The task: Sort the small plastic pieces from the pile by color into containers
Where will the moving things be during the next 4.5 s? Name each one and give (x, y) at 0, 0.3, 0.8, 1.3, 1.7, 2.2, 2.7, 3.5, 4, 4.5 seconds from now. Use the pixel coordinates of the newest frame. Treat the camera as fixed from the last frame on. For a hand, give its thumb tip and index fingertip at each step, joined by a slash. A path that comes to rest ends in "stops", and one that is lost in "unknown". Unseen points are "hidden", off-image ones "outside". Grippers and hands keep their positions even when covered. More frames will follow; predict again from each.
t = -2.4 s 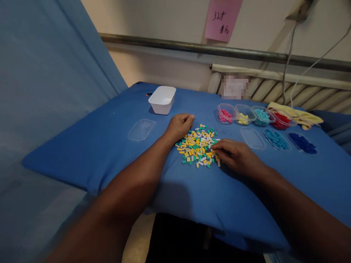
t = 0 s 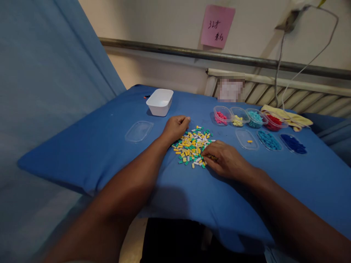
small yellow plastic piece: hidden (204, 157) (202, 159) (207, 156) (239, 137) (249, 139) (248, 139) stops
right hand: (205, 158)/(204, 161) (205, 160)/(201, 158) (204, 160)/(201, 161) (208, 158)/(200, 154) (237, 140)/(231, 135) (250, 136)/(247, 132) (233, 142)/(229, 140) (225, 160)/(218, 158) (218, 163)/(213, 163) (213, 167)/(209, 168)

